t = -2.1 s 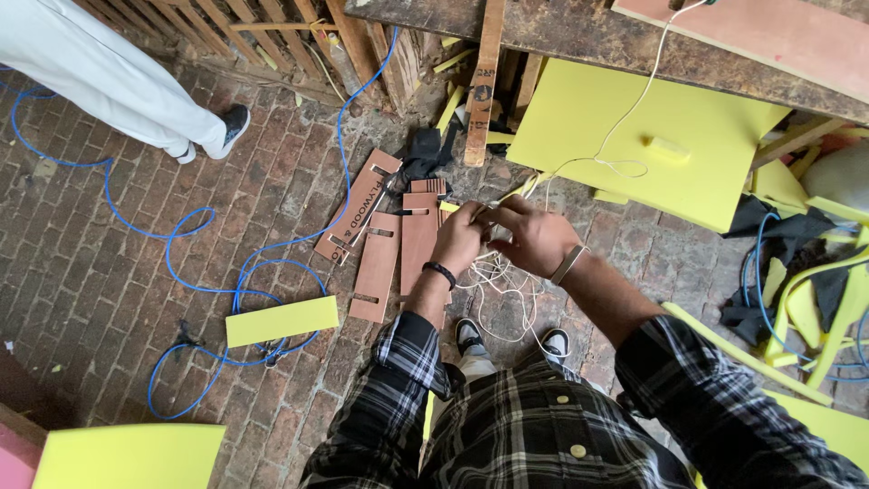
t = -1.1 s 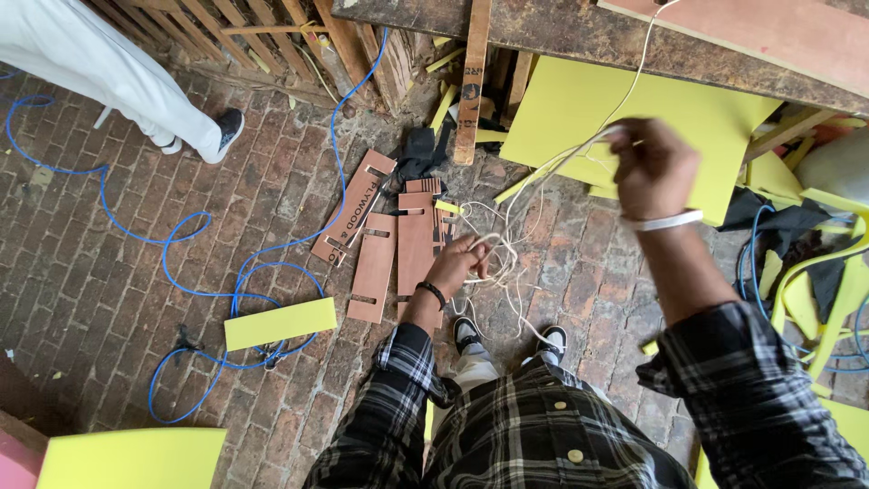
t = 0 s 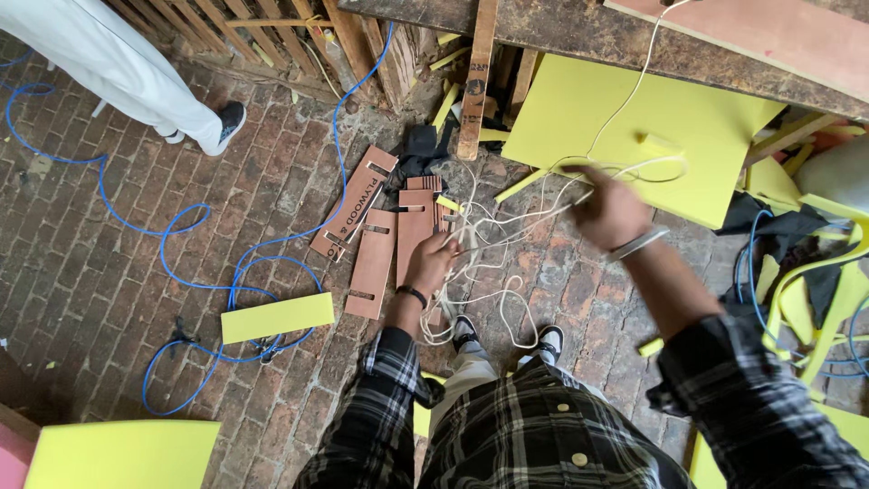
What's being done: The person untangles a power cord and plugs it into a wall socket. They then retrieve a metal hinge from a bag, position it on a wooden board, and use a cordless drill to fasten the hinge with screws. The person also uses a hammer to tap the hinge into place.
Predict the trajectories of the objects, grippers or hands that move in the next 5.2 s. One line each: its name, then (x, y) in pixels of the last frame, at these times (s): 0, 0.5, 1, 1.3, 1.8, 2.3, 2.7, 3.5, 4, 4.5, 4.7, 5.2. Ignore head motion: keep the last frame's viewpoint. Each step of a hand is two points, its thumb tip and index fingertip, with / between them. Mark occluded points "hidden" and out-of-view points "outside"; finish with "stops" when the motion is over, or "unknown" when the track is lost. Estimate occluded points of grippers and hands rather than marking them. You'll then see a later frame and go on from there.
white power cord: (492, 238) (492, 233) (495, 241) (493, 240) (504, 250) (493, 251) (509, 232) (495, 241) (481, 222) (500, 230) (489, 242) (524, 244)
left hand: (453, 242)/(460, 252) (446, 246)/(448, 253) (478, 225)/(481, 218) (421, 235)/(425, 238) (482, 231)/(497, 236) (486, 224)/(499, 252) (419, 245)/(428, 257) (380, 219)/(388, 224) (422, 196)/(440, 206) (448, 213)/(465, 216) (448, 230)/(452, 223) (522, 251)/(513, 239)
right hand: (580, 216)/(573, 181) (640, 134)/(657, 113) (488, 254)/(495, 233) (564, 193)/(562, 203) (523, 251)/(531, 252) (485, 280)/(492, 272) (672, 201)/(649, 195) (673, 169)/(665, 171) (480, 231)/(468, 237) (494, 241)/(485, 243) (505, 240)/(489, 246) (548, 235)/(543, 235)

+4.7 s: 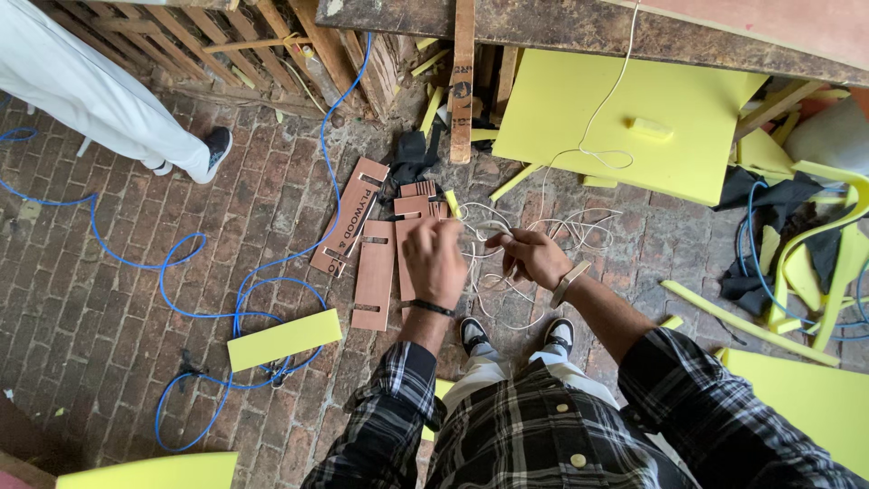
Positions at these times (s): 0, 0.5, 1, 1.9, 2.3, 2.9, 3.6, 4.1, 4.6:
white power cord: (492, 242) (527, 241) (509, 239) (524, 250) (551, 236) (547, 226) (528, 242) (543, 232) (497, 259)
left hand: (449, 235)/(453, 227) (526, 248)/(515, 236) (339, 180)/(328, 182) (513, 248)/(504, 237) (533, 241)/(525, 238) (316, 278)/(312, 277) (437, 253)/(401, 213) (541, 241)/(559, 242) (232, 239)/(241, 229)
right hand: (507, 238)/(491, 246) (550, 229)/(544, 229) (606, 261)/(614, 265) (551, 219)/(544, 219) (624, 183)/(618, 205) outside (648, 204)/(624, 198) (561, 267)/(552, 241) (642, 306)/(649, 307)

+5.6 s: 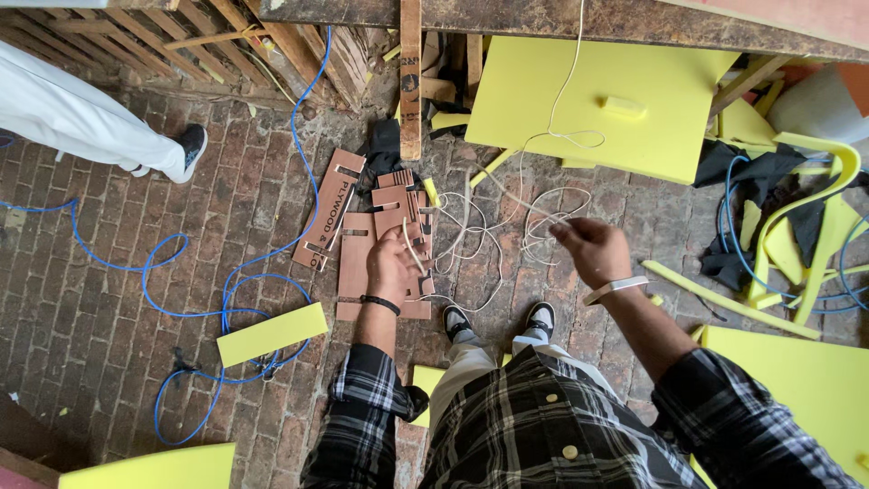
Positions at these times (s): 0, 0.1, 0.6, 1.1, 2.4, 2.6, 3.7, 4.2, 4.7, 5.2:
white power cord: (482, 231) (485, 237) (482, 239) (492, 253) (483, 228) (473, 237) (465, 215) (434, 196) (404, 230) (369, 90)
left hand: (402, 247)/(412, 227) (416, 246)/(420, 220) (487, 276)/(476, 269) (443, 255)/(447, 264) (388, 208)/(403, 212) (286, 212)/(274, 214) (249, 180)/(261, 178) (273, 177)/(284, 183) (274, 134)/(297, 132) (349, 114)/(355, 111)
right hand: (557, 228)/(557, 226) (532, 253)/(530, 250) (483, 265)/(490, 273) (550, 236)/(548, 254) (541, 220)/(546, 234) (561, 224)/(561, 234) (535, 200)/(537, 216) (484, 182)/(486, 198) (385, 191)/(401, 196) outside

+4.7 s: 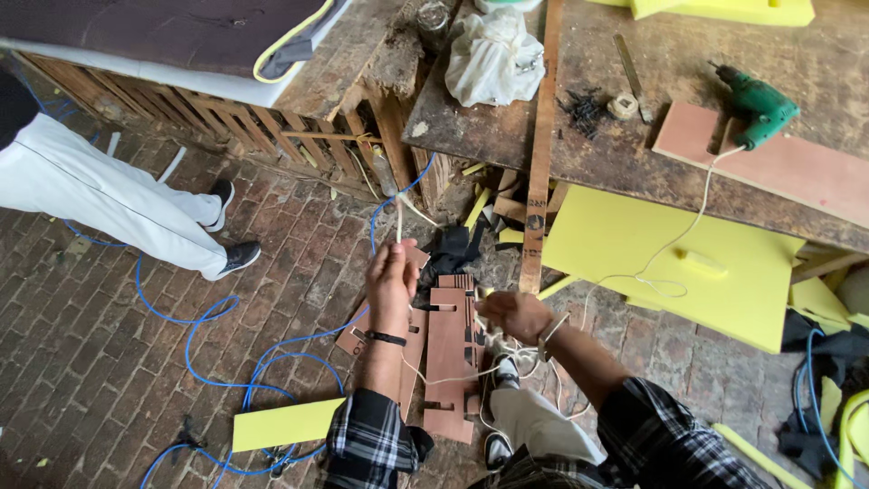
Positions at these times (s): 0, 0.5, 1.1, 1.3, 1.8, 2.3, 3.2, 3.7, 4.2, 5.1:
white power cord: (496, 356) (485, 215) (440, 97) (432, 57) outside outside outside outside outside outside
left hand: (396, 242)/(415, 242) (465, 234)/(468, 231) (392, 88)/(382, 91) (376, 53)/(379, 58) outside/(371, 11) outside outside outside outside outside
right hand: (477, 308)/(486, 314) (514, 129)/(497, 130) (455, 95)/(450, 103) (444, 54)/(443, 60) outside outside outside outside outside outside

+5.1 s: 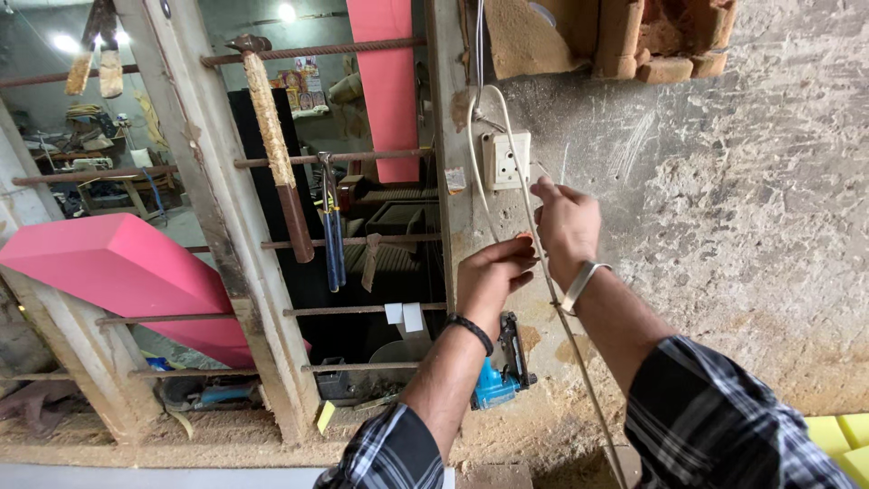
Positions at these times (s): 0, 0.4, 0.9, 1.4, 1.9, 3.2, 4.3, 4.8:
white power cord: (550, 285) (536, 285) (531, 291) (528, 306) stops
left hand: (524, 260)/(531, 239) (502, 251)/(501, 241) (496, 248)/(494, 238) (494, 246)/(494, 238) (491, 226)/(490, 193) (500, 234)/(499, 191) (503, 287)/(503, 271) (512, 338)/(517, 325)
right hand: (548, 184)/(535, 191) (531, 184)/(518, 192) (534, 181)/(521, 189) (522, 183)/(519, 187) (516, 194)/(519, 195) (511, 183)/(515, 184) stops

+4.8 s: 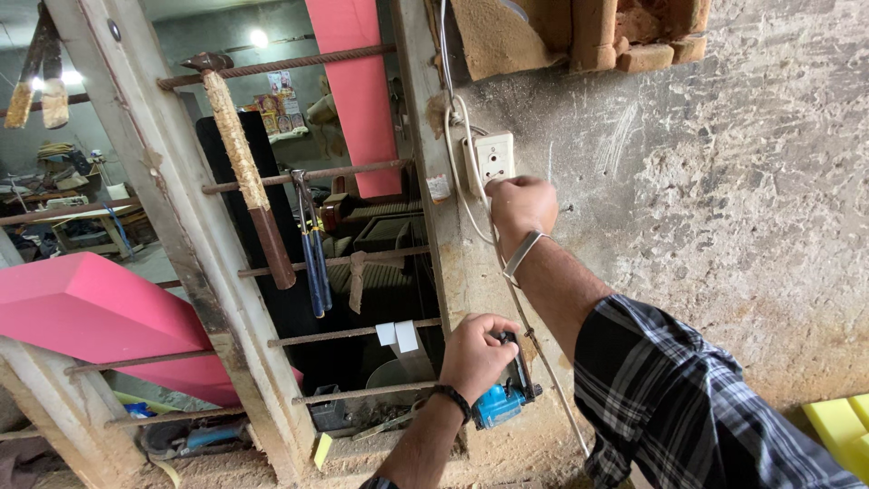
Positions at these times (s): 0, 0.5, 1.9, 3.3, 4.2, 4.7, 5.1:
white power cord: (520, 312) (544, 310) (536, 313) (540, 313) stops
left hand: (511, 349)/(515, 334) (505, 367)/(515, 350) (515, 401)/(522, 381) (524, 403)/(529, 386) (520, 395)/(526, 387) outside outside
right hand: (492, 189)/(493, 190) (511, 191)/(492, 194) (501, 187)/(503, 187) (503, 184)/(498, 193) (527, 179)/(515, 208) outside outside

